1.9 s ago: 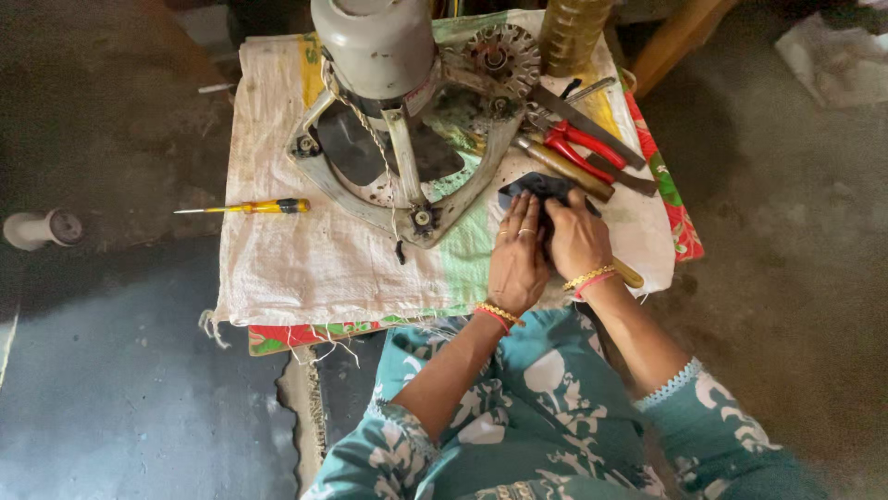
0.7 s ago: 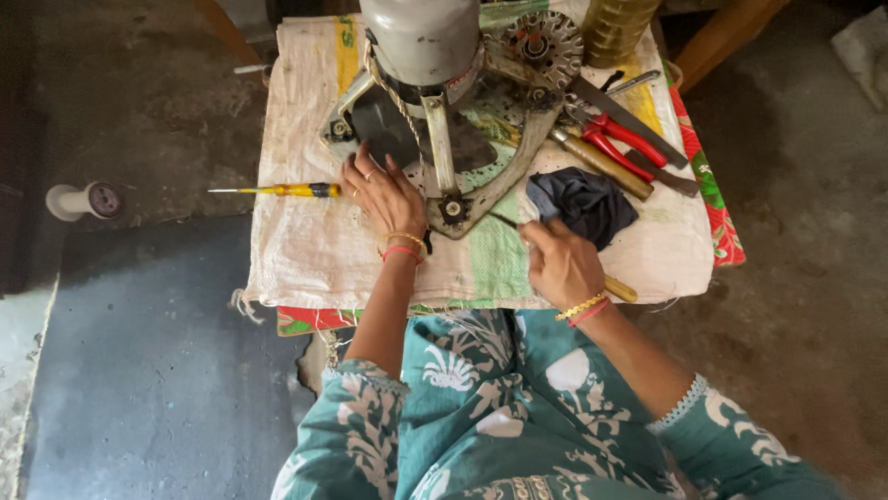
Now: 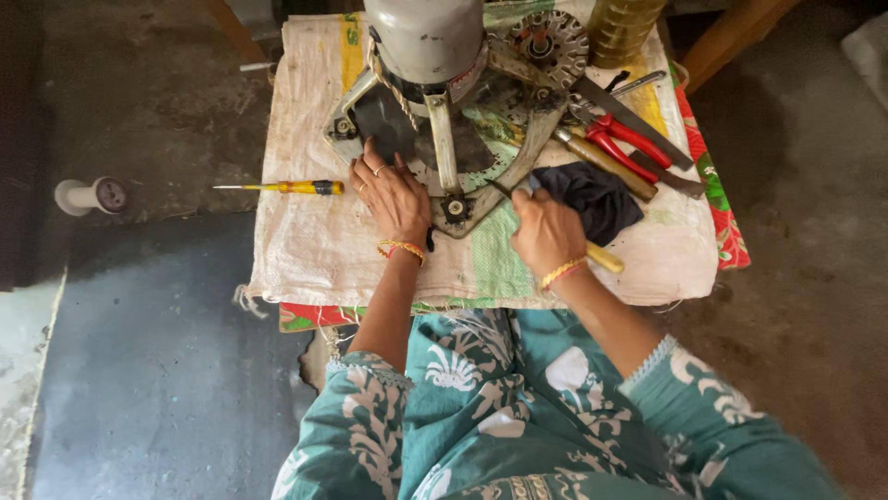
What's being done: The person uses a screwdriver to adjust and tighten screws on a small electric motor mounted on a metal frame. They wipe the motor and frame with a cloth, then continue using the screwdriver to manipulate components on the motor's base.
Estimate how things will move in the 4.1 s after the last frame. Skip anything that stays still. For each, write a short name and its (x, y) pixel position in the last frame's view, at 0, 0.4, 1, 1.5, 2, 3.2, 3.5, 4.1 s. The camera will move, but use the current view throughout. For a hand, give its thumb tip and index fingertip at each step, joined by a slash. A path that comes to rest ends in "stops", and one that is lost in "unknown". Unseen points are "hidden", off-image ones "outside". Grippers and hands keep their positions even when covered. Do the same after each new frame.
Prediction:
scraper tool with pale yellow handle: (561, 231) (553, 233) (547, 250) (552, 226) (525, 245) (570, 219) (565, 232) (574, 212)
right hand: (515, 234)/(515, 222) (514, 236)/(515, 221) (516, 236)/(514, 224) (513, 224)/(510, 208) (502, 220)/(496, 204) (533, 204)/(530, 198) (538, 209)/(535, 198) (544, 203)/(546, 192)

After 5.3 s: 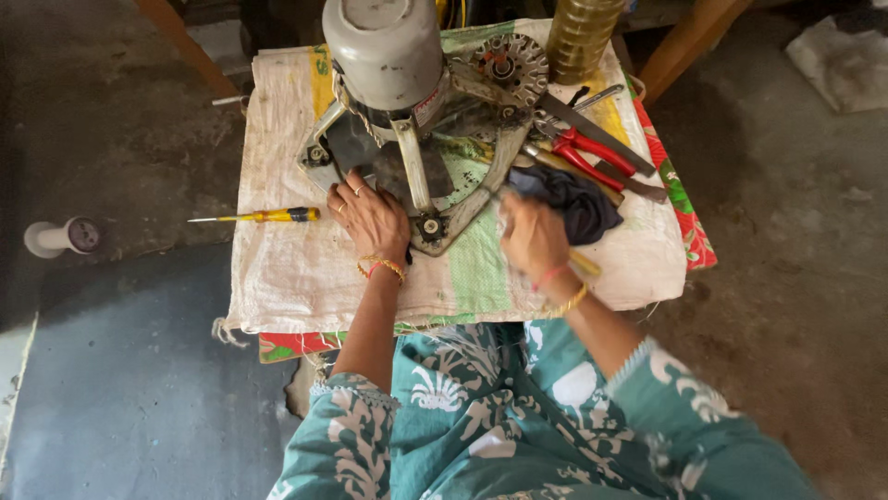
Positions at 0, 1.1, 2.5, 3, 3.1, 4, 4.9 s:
scraper tool with pale yellow handle: (544, 233) (538, 232) (546, 206) (546, 219) (553, 204) (553, 220) (524, 248)
right hand: (515, 219)/(507, 205) (514, 212)/(507, 198) (524, 186)/(519, 182) (518, 200)/(514, 189) (524, 193)/(521, 190) (529, 214)/(517, 206) (491, 240)/(487, 228)

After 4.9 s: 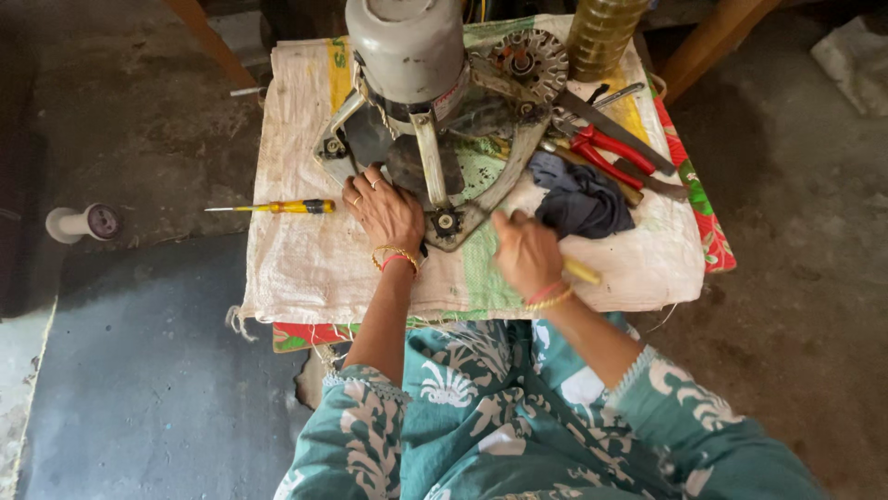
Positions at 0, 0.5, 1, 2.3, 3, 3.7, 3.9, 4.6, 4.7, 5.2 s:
scraper tool with pale yellow handle: (538, 247) (548, 241) (534, 248) (533, 251) (561, 209) (558, 204) (591, 154) (559, 128) (547, 133) (534, 142)
right hand: (506, 238)/(502, 225) (514, 228)/(512, 216) (503, 242)/(502, 226) (502, 239)/(499, 225) (530, 196)/(525, 184) (523, 194)/(519, 197) (557, 145)/(548, 148) (520, 145)/(528, 153) (508, 152)/(519, 161) (495, 166)/(506, 169)

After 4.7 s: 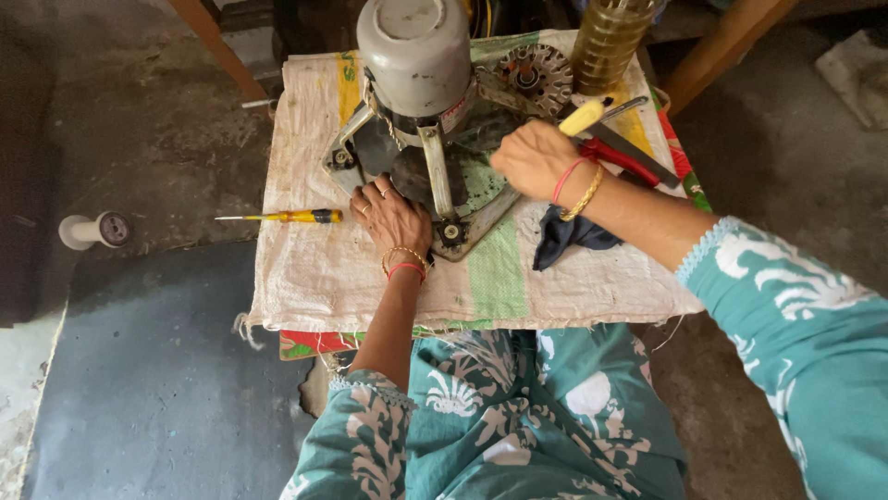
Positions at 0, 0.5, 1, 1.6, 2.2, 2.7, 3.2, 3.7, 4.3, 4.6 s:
scraper tool with pale yellow handle: (551, 144) (538, 153) (550, 170) (545, 166) (553, 163) (559, 175) (577, 206) (622, 204) (600, 185) (583, 186)
right hand: (513, 163)/(523, 172) (499, 176)/(510, 179) (510, 184)/(517, 188) (512, 180)/(515, 181) (515, 176)/(519, 182) (520, 179)/(525, 187) (535, 197)/(528, 195) (592, 179)/(589, 181) (594, 176)/(596, 165) (574, 185)/(577, 166)

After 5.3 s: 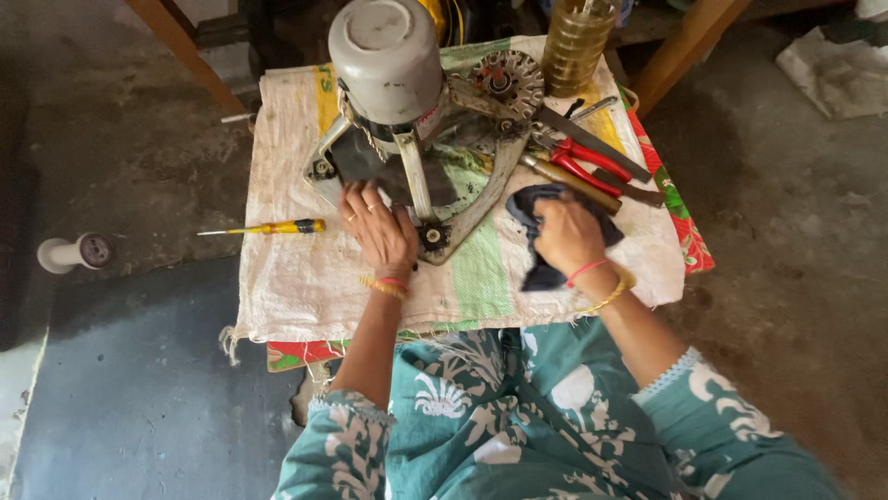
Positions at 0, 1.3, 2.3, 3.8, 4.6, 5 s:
dark blue cloth: (544, 233) (608, 254) stops
scraper tool with pale yellow handle: (583, 243) (566, 206) (567, 204) (558, 205) (560, 202) (557, 196)
grey electric motor on metal frame: (402, 129) (406, 127) (399, 110) (399, 116) (399, 121) (402, 128)
left hand: (395, 203)/(375, 178) (427, 152)/(394, 145) (408, 133)/(330, 76) (410, 134)/(332, 88) (411, 137)/(334, 91) (415, 153)/(340, 99)
right hand: (546, 230)/(537, 215) (532, 186)/(541, 177) (535, 182)/(545, 175) (530, 190)/(530, 183) (529, 179)/(531, 175) (529, 179)/(523, 174)

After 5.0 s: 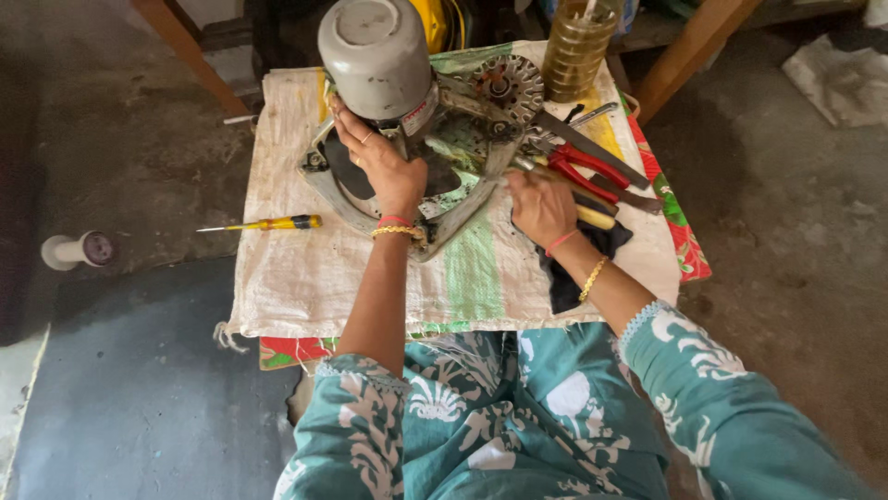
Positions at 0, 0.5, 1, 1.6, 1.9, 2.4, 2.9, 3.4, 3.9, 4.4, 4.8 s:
scraper tool with pale yellow handle: (551, 199) (554, 182) (548, 197) (556, 182) (555, 183) (551, 196) (540, 219) (534, 214) (531, 225) (540, 217) (566, 165)
right hand: (523, 182)/(516, 177) (519, 177)/(515, 172) (521, 178)/(513, 172) (521, 179)/(516, 174) (522, 184)/(519, 173) (522, 187)/(515, 173) (511, 205)/(506, 195) (504, 203)/(496, 191) (506, 222)/(496, 204) (510, 208)/(502, 190) (515, 171)/(526, 149)

